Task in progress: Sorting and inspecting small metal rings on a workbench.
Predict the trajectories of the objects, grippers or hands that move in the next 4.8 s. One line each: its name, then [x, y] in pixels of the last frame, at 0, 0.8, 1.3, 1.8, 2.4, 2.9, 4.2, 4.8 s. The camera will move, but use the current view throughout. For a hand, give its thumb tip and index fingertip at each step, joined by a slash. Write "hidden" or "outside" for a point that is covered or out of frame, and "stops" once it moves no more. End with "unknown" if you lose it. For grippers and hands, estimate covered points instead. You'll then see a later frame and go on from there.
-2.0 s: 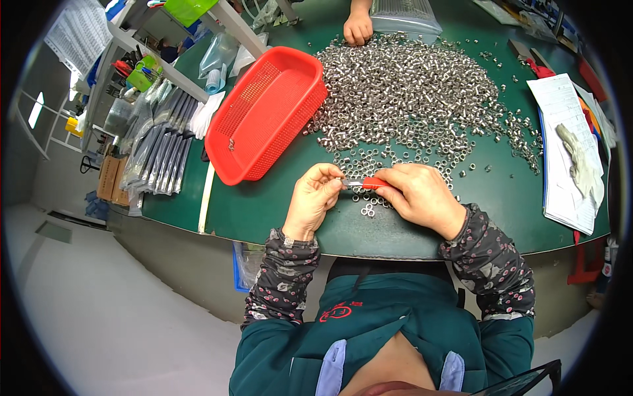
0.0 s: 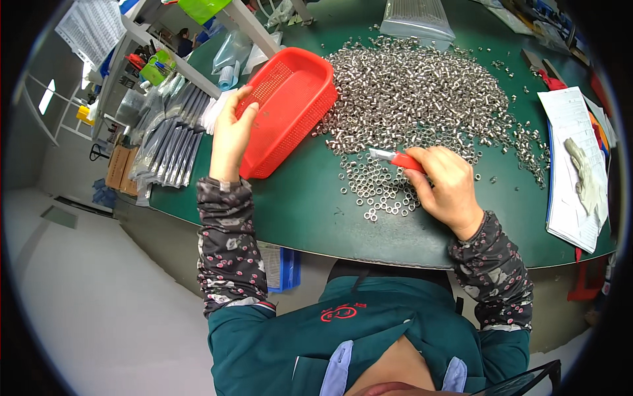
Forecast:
red utility knife: [404, 160] [399, 165] [391, 169] [387, 173] [387, 171] [387, 172] [386, 174] [382, 179]
small metal ring: hidden [349, 157] [358, 162] [359, 167] [359, 167] [358, 168] [356, 171] [353, 175]
left hand: [249, 97]/[252, 91] [346, 157]/[349, 151] [350, 159]/[353, 152] [351, 162]/[356, 157] [350, 162]/[356, 161] [350, 160]/[358, 164] [348, 156]/[355, 174] [346, 155]/[354, 177]
right hand: [408, 172]/[412, 155] [406, 177]/[408, 161] [397, 180]/[399, 165] [392, 184]/[396, 173] [394, 182]/[395, 169] [393, 182]/[396, 167] [394, 184]/[394, 169] [388, 191]/[391, 177]

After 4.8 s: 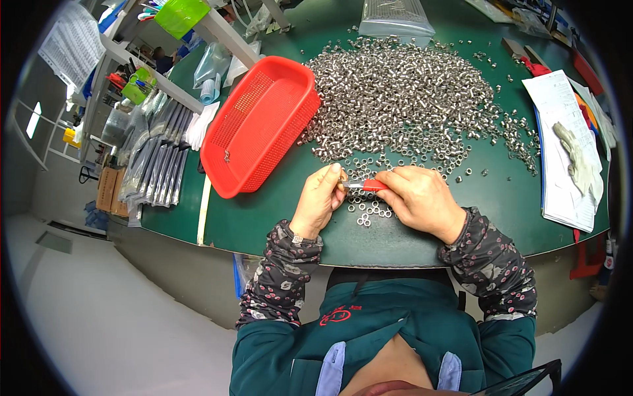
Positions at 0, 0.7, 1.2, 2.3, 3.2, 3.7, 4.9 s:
red utility knife: [372, 185] [372, 185] [373, 180] [379, 177] [376, 179] [377, 177] [385, 165]
left hand: [333, 164]/[343, 185] [341, 168]/[343, 190] [348, 170]/[339, 190] [335, 165]/[341, 170] [339, 174]/[342, 170] [339, 172]/[343, 169] [343, 201]/[337, 191]
right hand: [379, 196]/[381, 182] [382, 193]/[382, 178] [389, 183]/[382, 169] [386, 187]/[387, 173] [384, 189]/[384, 176] [385, 186]/[385, 171] [397, 175]/[395, 157]

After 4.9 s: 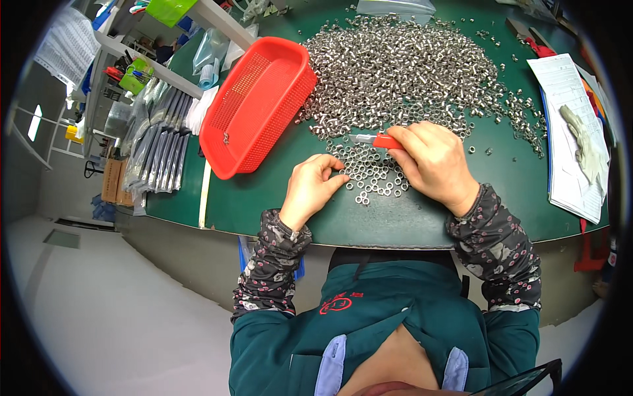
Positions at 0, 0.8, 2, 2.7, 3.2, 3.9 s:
red utility knife: [384, 142] [374, 154] stops
small metal ring: [342, 171] [344, 150] [344, 151] [343, 152] stops
left hand: [343, 180]/[337, 169] [332, 144]/[339, 141] [336, 148]/[342, 146] [335, 146]/[342, 150] [332, 144]/[342, 151] [333, 143]/[340, 160]
right hand: [397, 152]/[393, 133] [382, 166]/[384, 151] stops

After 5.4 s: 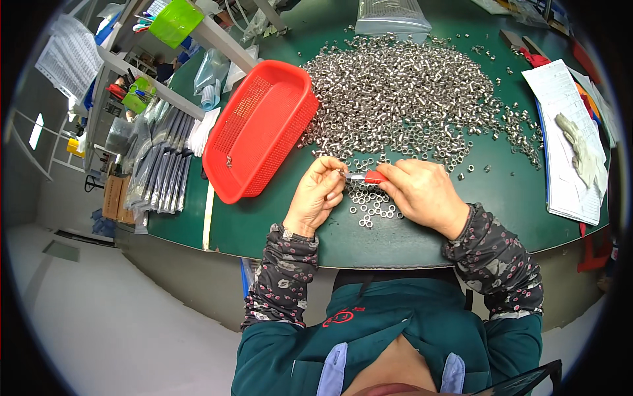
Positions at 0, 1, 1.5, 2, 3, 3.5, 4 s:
red utility knife: [374, 177] [373, 179] [374, 178] [375, 175] [381, 166] [385, 165] [380, 164]
small metal ring: hidden hidden hidden hidden hidden [332, 184] [327, 159]
left hand: [334, 171]/[338, 168] [338, 174]/[339, 168] [338, 174]/[341, 168] [338, 175]/[343, 170] [315, 167]/[322, 170] [330, 194]/[324, 184] [319, 159]/[319, 152]
right hand: [382, 189]/[383, 172] [381, 186]/[381, 179] [381, 188]/[383, 175] [383, 184]/[385, 171] [392, 178]/[389, 159] [394, 174]/[393, 159] [392, 181]/[384, 155]

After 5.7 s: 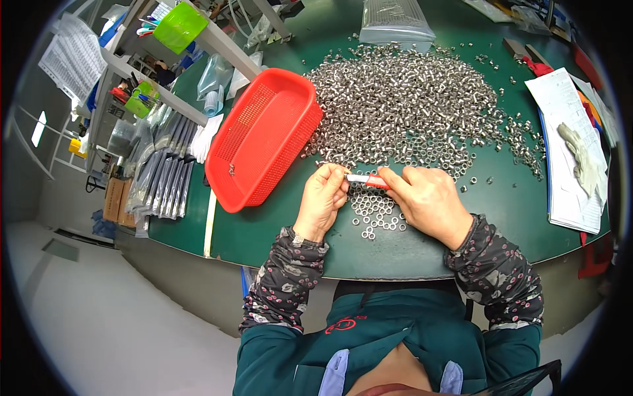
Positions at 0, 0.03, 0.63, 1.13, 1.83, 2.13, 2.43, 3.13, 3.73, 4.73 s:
red utility knife: [377, 182] [377, 182] [374, 183] [376, 183] [380, 180] [379, 181] [378, 185] [378, 182] [379, 179] [390, 167]
small metal ring: [346, 176] [347, 176] [345, 180] [347, 183] [348, 177] [346, 173] [348, 174] [348, 176] [349, 176] [328, 168]
left hand: [337, 168]/[345, 173] [337, 167]/[344, 174] [339, 165]/[344, 182] [346, 170]/[343, 189] [338, 167]/[348, 178] [336, 170]/[340, 167] [339, 174]/[344, 167] [340, 173]/[348, 170] [339, 173]/[348, 172] [318, 157]/[333, 173]
right hand: [391, 193]/[384, 173] [392, 193]/[384, 173] [396, 192]/[382, 175] [400, 186]/[382, 172] [399, 188]/[387, 169] [390, 194]/[389, 178] [388, 194]/[385, 179] [389, 194]/[388, 177] [395, 191]/[387, 172] [404, 177]/[408, 175]

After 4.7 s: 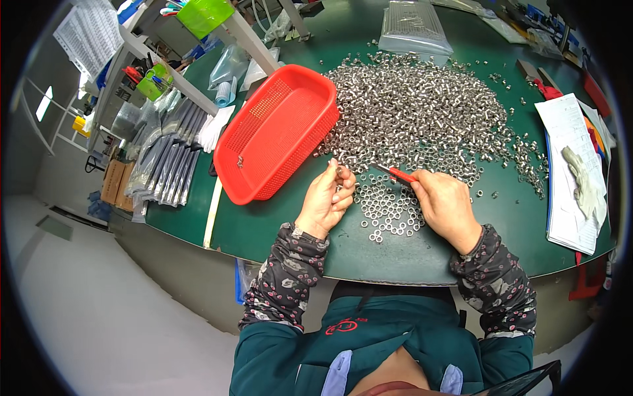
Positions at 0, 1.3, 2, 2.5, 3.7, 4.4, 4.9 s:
red utility knife: [401, 174] [416, 173] [413, 176] [404, 183] [423, 155] [424, 160] [428, 143]
red plastic basket: [276, 133] [282, 132] [237, 131] [258, 115] [305, 103] stops
left hand: [329, 158]/[342, 175] [237, 174]/[240, 171] [208, 175]/[207, 178] [228, 167]/[229, 170] [236, 158]/[238, 152] [238, 161]/[236, 154] [377, 242]/[356, 211]
right hand: [413, 185]/[417, 183] [431, 181]/[428, 178] [425, 183]/[424, 180] [417, 191]/[418, 186] [427, 167]/[428, 169] [425, 168]/[427, 182] [431, 157]/[434, 155]

